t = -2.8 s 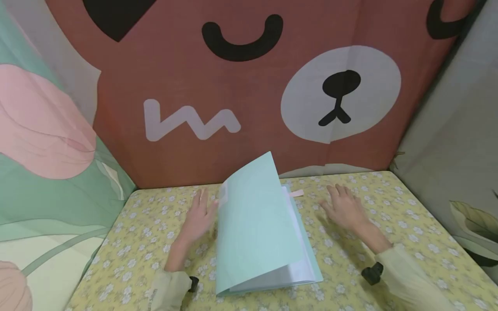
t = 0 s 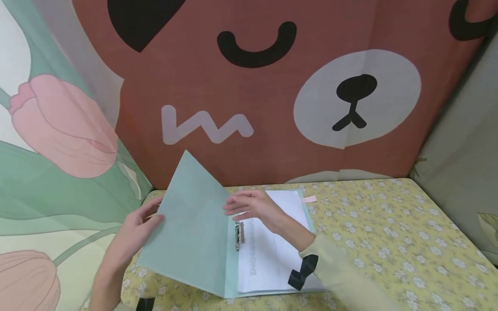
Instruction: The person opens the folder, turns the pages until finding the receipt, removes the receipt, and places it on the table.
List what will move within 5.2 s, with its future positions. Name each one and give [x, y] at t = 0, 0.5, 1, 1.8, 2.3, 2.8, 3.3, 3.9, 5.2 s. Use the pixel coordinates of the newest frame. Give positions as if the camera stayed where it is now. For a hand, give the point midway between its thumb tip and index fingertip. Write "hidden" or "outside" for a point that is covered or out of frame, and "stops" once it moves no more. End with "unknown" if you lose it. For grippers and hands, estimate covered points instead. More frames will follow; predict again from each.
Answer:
left hand: [167, 205] [143, 229] [169, 238] [248, 230] [254, 236] [255, 236] [255, 236] [254, 237] [251, 233]
right hand: [231, 202] [259, 197] [285, 193] [312, 199] [310, 203] [302, 199] [297, 203] [297, 198] [292, 188]

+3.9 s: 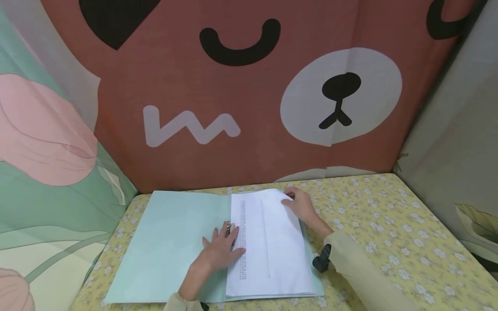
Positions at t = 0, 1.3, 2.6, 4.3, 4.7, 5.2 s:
white sheet with narrow printed column: [268, 242] [265, 235] [225, 233] hidden [205, 245] [205, 245]
left hand: [244, 238] [240, 235] [221, 214] unknown
right hand: [286, 197] [280, 188] [237, 177] [279, 183] [287, 186] [290, 191]

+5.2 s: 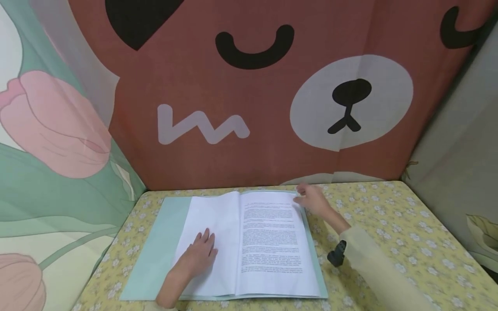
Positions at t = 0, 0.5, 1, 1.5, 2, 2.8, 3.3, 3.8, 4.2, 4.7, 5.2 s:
white sheet with dense paragraphs: [274, 242] [274, 242] [274, 242] [274, 240] [274, 240] [273, 238] [271, 235] [258, 233] [243, 233] [227, 234] [219, 237]
right hand: [297, 194] [292, 204] [290, 203] [298, 191] [297, 196] [294, 189] [284, 182] [266, 177] [253, 177] [238, 179] [225, 182]

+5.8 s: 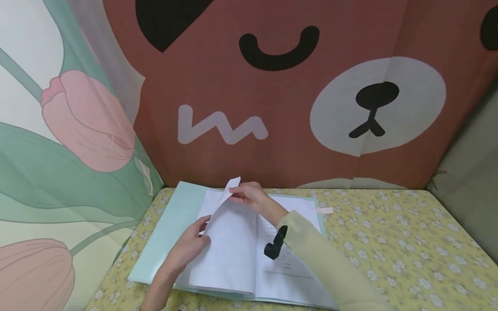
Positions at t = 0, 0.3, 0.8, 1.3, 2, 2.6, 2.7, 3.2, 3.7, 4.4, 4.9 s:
left hand: [213, 228] [208, 226] [200, 228] [203, 237] [219, 239] [222, 246] [222, 246] [222, 246] [222, 246] [223, 244] [228, 239]
right hand: [232, 187] [234, 185] [263, 186] [292, 191] [308, 198] [309, 205] [310, 205] [307, 208] [313, 198] [313, 200] [309, 198]

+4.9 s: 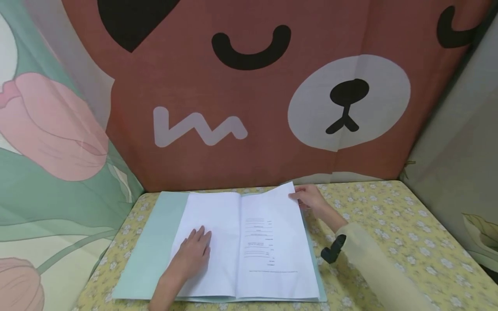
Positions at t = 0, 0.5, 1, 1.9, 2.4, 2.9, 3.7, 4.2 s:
white sheet with sparse text: [274, 241] [272, 239] [263, 235] [232, 233] [217, 236] [211, 240] [212, 243] [210, 244]
left hand: [211, 241] [216, 243] [219, 244] [215, 222] [211, 217] [201, 226] [183, 242] [213, 247]
right hand: [291, 195] [282, 187] [268, 181] [240, 175] [226, 177] [228, 181] [285, 196] [290, 204]

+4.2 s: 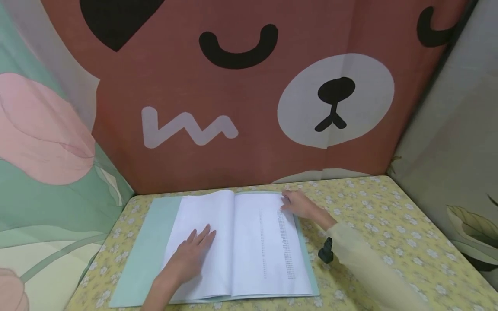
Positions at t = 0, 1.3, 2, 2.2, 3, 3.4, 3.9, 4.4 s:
right hand: [282, 202] [284, 204] [282, 205] [281, 205] [289, 193] [287, 198] [286, 196] [282, 192]

